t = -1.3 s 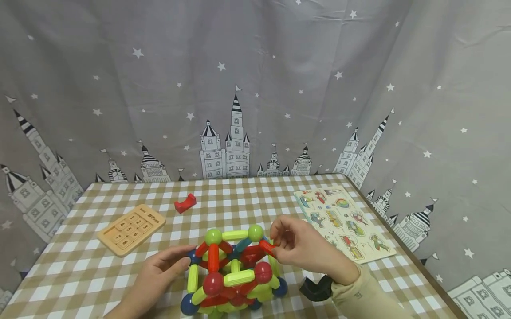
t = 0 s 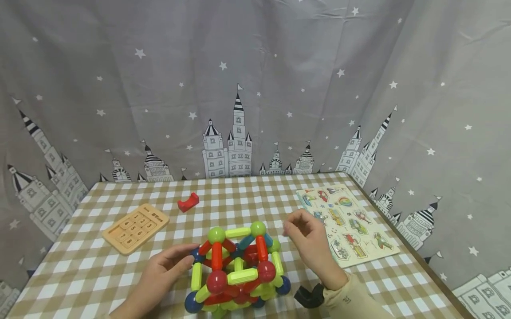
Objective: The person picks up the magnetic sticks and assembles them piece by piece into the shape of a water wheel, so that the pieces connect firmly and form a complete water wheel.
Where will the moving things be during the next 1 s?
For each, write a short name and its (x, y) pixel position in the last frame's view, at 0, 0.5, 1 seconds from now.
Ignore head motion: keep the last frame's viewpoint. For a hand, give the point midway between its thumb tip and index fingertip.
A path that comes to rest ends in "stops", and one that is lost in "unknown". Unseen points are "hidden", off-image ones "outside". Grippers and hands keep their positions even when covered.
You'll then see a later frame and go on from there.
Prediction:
left hand: (187, 248) (186, 246) (203, 271)
right hand: (270, 226) (261, 260) (255, 266)

